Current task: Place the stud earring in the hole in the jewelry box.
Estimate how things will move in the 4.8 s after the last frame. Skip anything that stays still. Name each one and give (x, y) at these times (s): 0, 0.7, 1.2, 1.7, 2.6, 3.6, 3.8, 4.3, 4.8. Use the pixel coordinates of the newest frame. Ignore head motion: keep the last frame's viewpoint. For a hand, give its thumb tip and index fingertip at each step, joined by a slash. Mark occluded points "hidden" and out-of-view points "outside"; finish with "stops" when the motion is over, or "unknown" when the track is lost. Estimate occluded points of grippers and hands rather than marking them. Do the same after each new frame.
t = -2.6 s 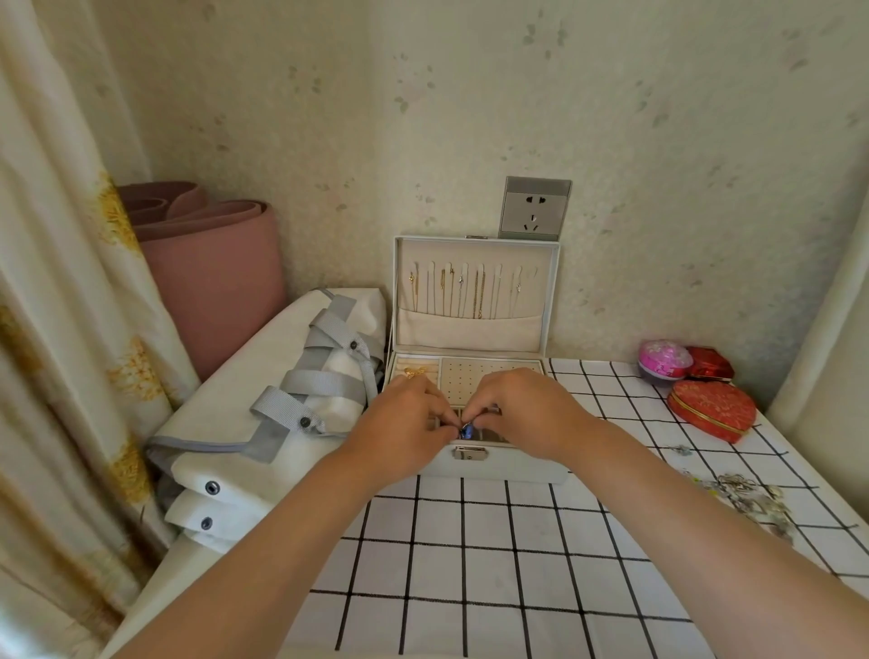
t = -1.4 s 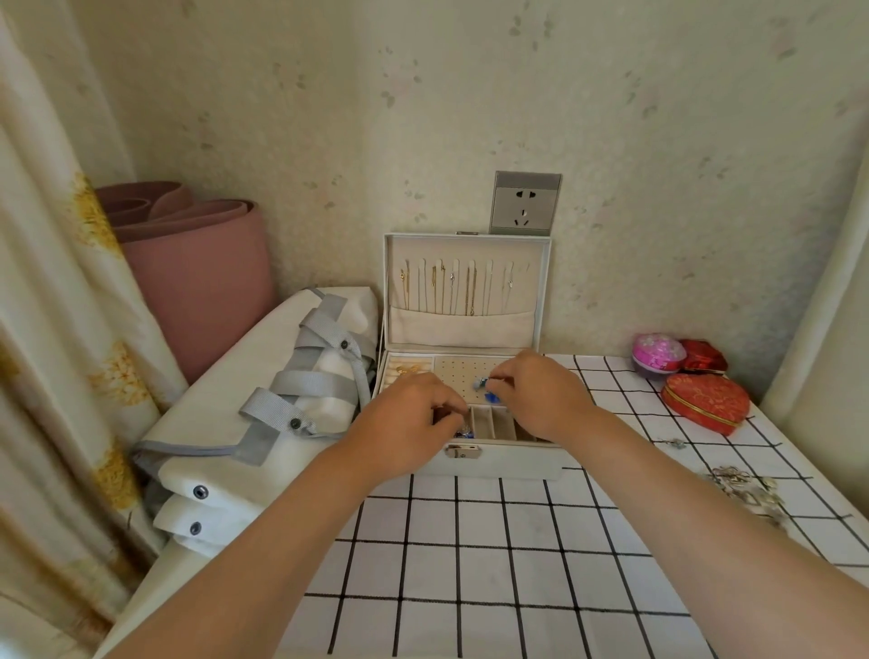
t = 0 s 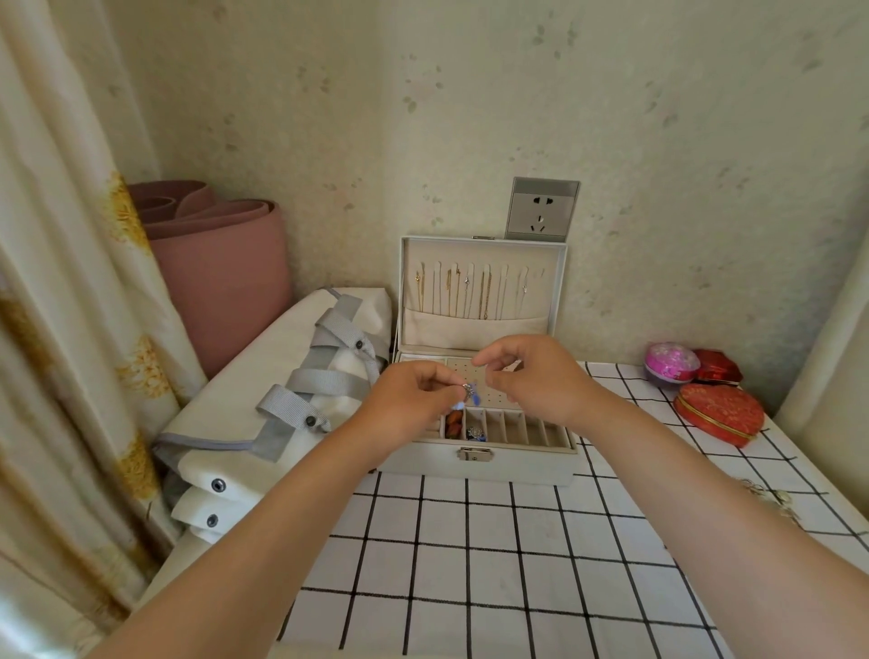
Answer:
blue dangling earring: (470, 395) (469, 389) (472, 383) (482, 389) (476, 428) stops
left hand: (462, 391)/(466, 387) (467, 382)/(470, 377) (480, 380)/(472, 379) (481, 427)/(490, 423) (465, 423)/(480, 419) (473, 413)/(483, 405) (477, 417)/(476, 394) (473, 424)/(480, 426) (490, 417)/(493, 405)
right hand: (484, 373)/(471, 364) (475, 371)/(469, 368) (469, 379)/(466, 377) (479, 386)/(475, 378) (481, 414)/(467, 420) (498, 408)/(473, 421) (496, 416)/(466, 420) (497, 412)/(470, 418) (530, 396)/(507, 389)

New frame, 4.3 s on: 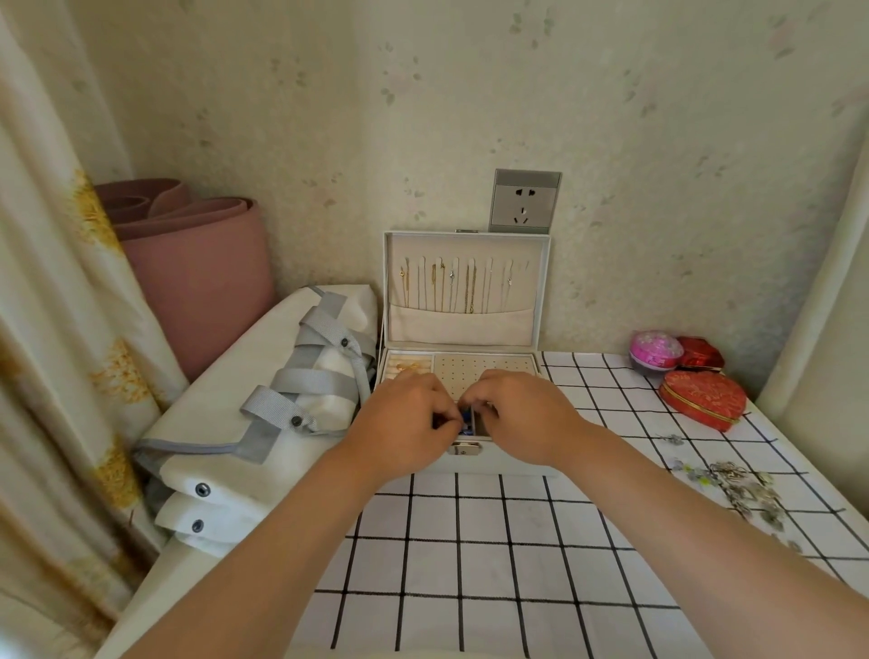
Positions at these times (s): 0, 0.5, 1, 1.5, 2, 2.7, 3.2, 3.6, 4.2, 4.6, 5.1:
thin silver ring: hidden hidden (638, 467) (640, 464) (644, 447) (474, 378) (435, 377) (415, 346) (380, 315) (376, 328) (399, 350)
small silver jewelry piece: (675, 439) (675, 439) (675, 439) (675, 439) (664, 441) (512, 404) (473, 416) hidden hidden hidden hidden
left hand: (461, 418)/(468, 420) (477, 410)/(480, 398) (632, 434)/(635, 424) (635, 457)/(636, 455) (638, 439)/(640, 441) (469, 366)/(476, 369) (433, 370)/(436, 369) (421, 346)/(416, 344) (376, 315)/(378, 313) (375, 320)/(377, 325) (405, 390)/(398, 346)
right hand: (484, 405)/(458, 413) (517, 388)/(494, 382) (671, 445)/(644, 434) (699, 435)/(672, 414) (672, 439)/(664, 439) (514, 404)/(514, 401) (470, 407)/(500, 432) (414, 348)/(411, 345) (387, 316)/(384, 319) (381, 331)/(374, 324) (402, 353)/(390, 350)

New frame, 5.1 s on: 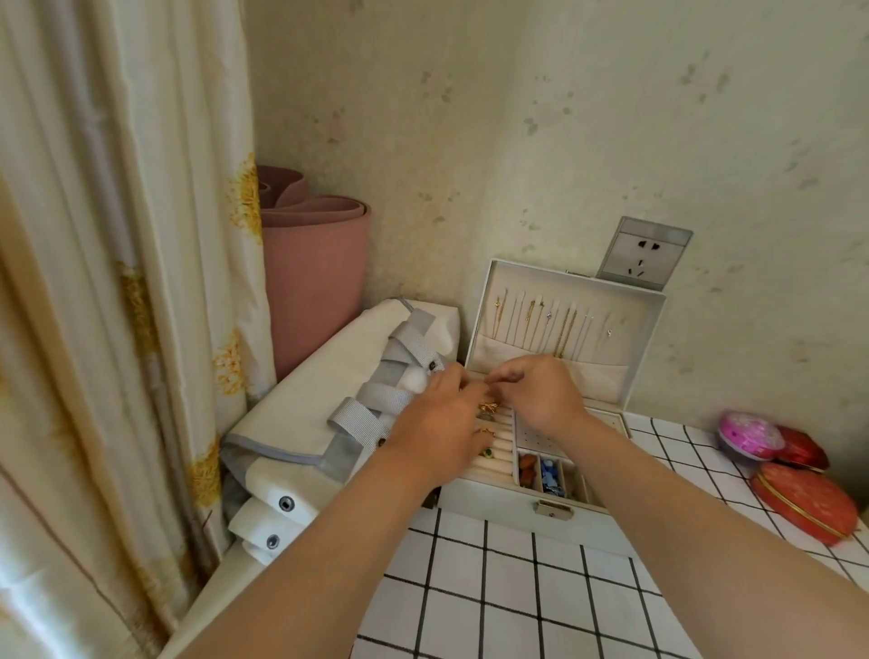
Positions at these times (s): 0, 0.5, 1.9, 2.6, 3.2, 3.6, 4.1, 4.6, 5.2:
red stud earring with pearl: outside outside outside (764, 651) (698, 543) (581, 425) (552, 408) (549, 396) (544, 396)
red stud earring with pearl: (774, 651) (774, 651) (774, 651) (774, 645) (718, 536) (598, 443) (568, 440) stops
left hand: (493, 431)/(489, 381) (491, 425)/(475, 387) (790, 653)/(789, 633) (785, 651)/(781, 640) (703, 547)/(713, 542) (584, 416)/(593, 415) (553, 393)/(561, 400) (547, 367)/(553, 397) (513, 411)/(517, 405)
right hand: (487, 388)/(478, 383) (493, 387)/(481, 384) (809, 656)/(779, 638) (801, 652)/outside (735, 539)/(728, 524) (609, 444)/(600, 427) (561, 415)/(551, 383) (546, 406)/(540, 381) (544, 394)/(541, 391)

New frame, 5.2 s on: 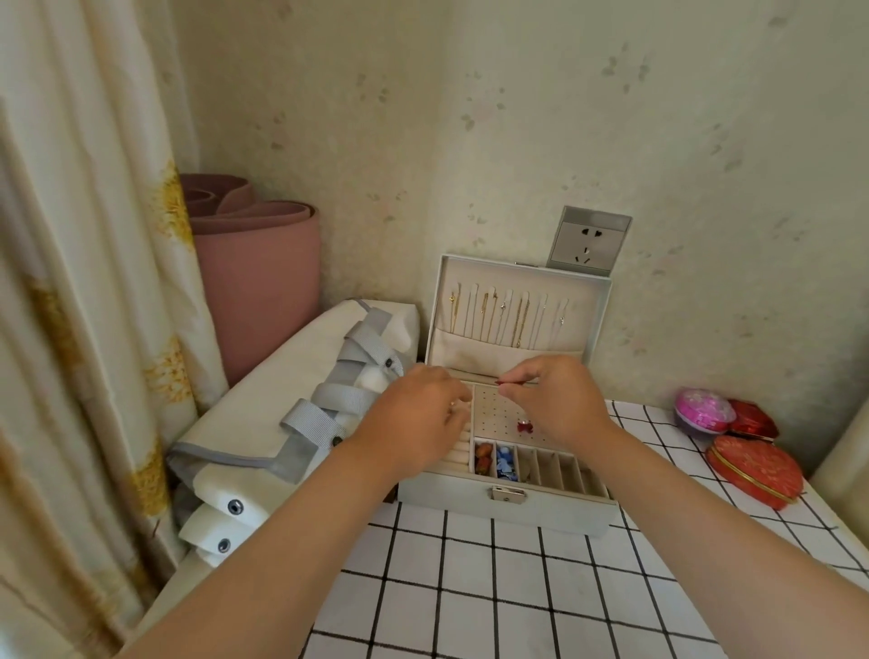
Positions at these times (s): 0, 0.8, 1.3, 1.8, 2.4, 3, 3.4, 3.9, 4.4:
red stud earring with pearl: (524, 427) (524, 427) (524, 427) (513, 419) (497, 394) (504, 391) (494, 393) (491, 394) hidden
left hand: (464, 401)/(470, 395) (470, 432)/(463, 398) (475, 430)/(460, 398) (498, 418)/(507, 392) (502, 397)/(504, 390) (485, 404)/(487, 392) (479, 429)/(472, 396) (483, 430)/(476, 393) (509, 432)/(508, 392)
right hand: (498, 383)/(495, 380) (487, 388)/(478, 383) (517, 390)/(505, 388) (514, 416)/(506, 417) (506, 391)/(507, 373) (505, 392)/(495, 377) (499, 392)/(490, 387) (498, 395)/(491, 392) (546, 415)/(540, 408)

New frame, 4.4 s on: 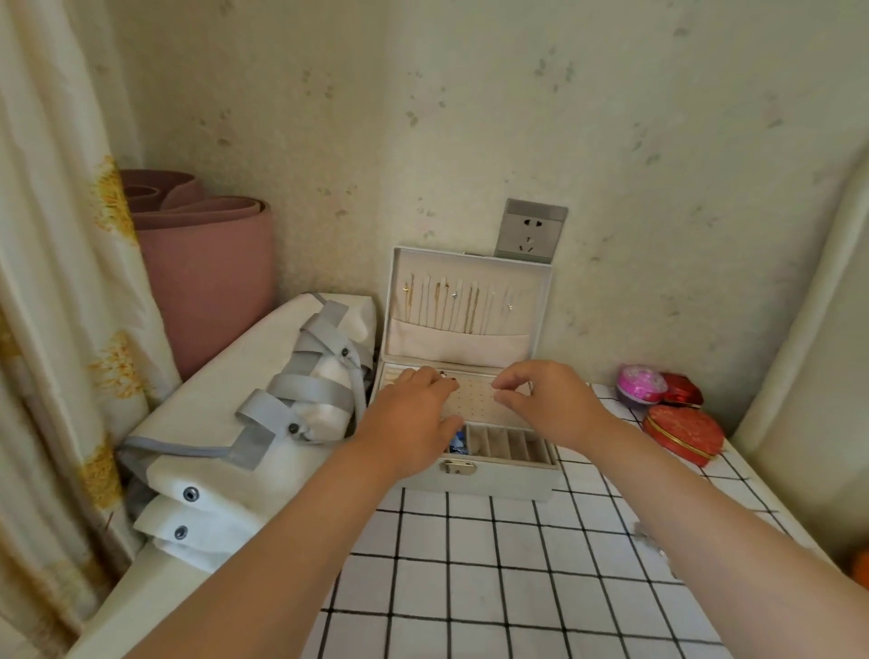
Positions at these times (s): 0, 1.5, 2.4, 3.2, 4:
silver stud earring: hidden (648, 532) hidden (633, 535) (525, 430)
silver stud earring: hidden (659, 531) (657, 536) (664, 538) (548, 425)
left hand: (461, 410)/(460, 374) (624, 540)/(631, 536) (630, 550)/(633, 549) (633, 540)/(642, 532) (522, 426)/(525, 422)
right hand: (495, 393)/(490, 387) (679, 524)/(653, 523) (679, 531)/(652, 536) (679, 555)/(660, 546) (548, 432)/(541, 415)

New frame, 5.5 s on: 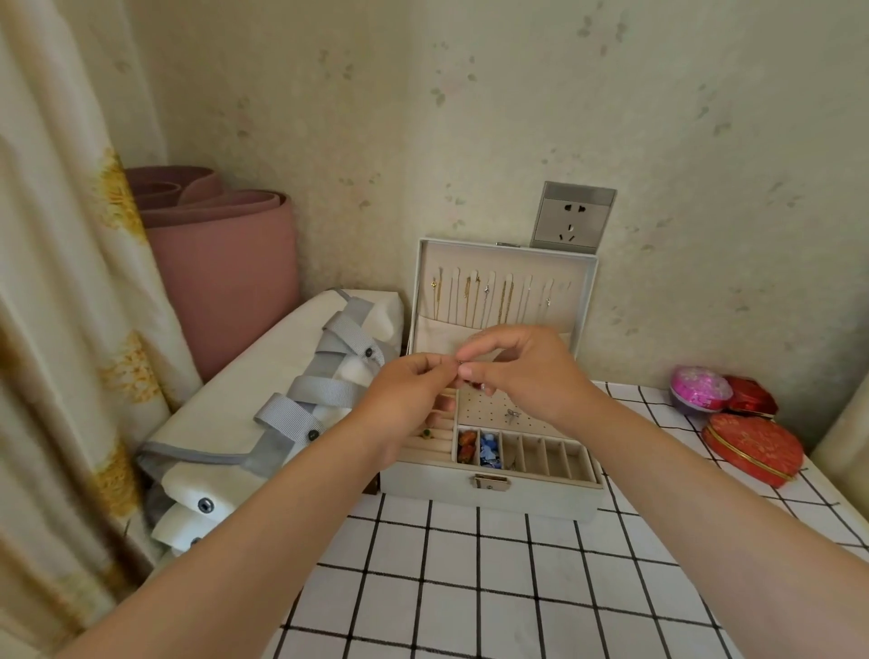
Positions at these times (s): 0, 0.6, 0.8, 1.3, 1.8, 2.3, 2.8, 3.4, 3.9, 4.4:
silver stud earring: (456, 365) (468, 399) (465, 399) (462, 403) (463, 406) (464, 410) stops
silver stud earring: (512, 414) (512, 414) (512, 414) (512, 414) (512, 414) (476, 379) (468, 370) (467, 396) stops
left hand: (457, 359)/(467, 369) (453, 412)/(458, 393) (457, 415)/(460, 395) (457, 414)/(461, 391) (475, 424)/(478, 398) (474, 385)/(480, 374) (461, 373)/(464, 368) (470, 418)/(469, 395) (473, 422)/(476, 397) (474, 424)/(478, 395)
right hand: (460, 372)/(456, 357) (472, 397)/(467, 401) (473, 396)/(470, 408) (477, 403)/(458, 400) (518, 402)/(502, 400) (481, 382)/(477, 376) (473, 365)/(468, 366) (471, 387)/(468, 395) (469, 389)/(458, 389) (470, 388)/(461, 392)

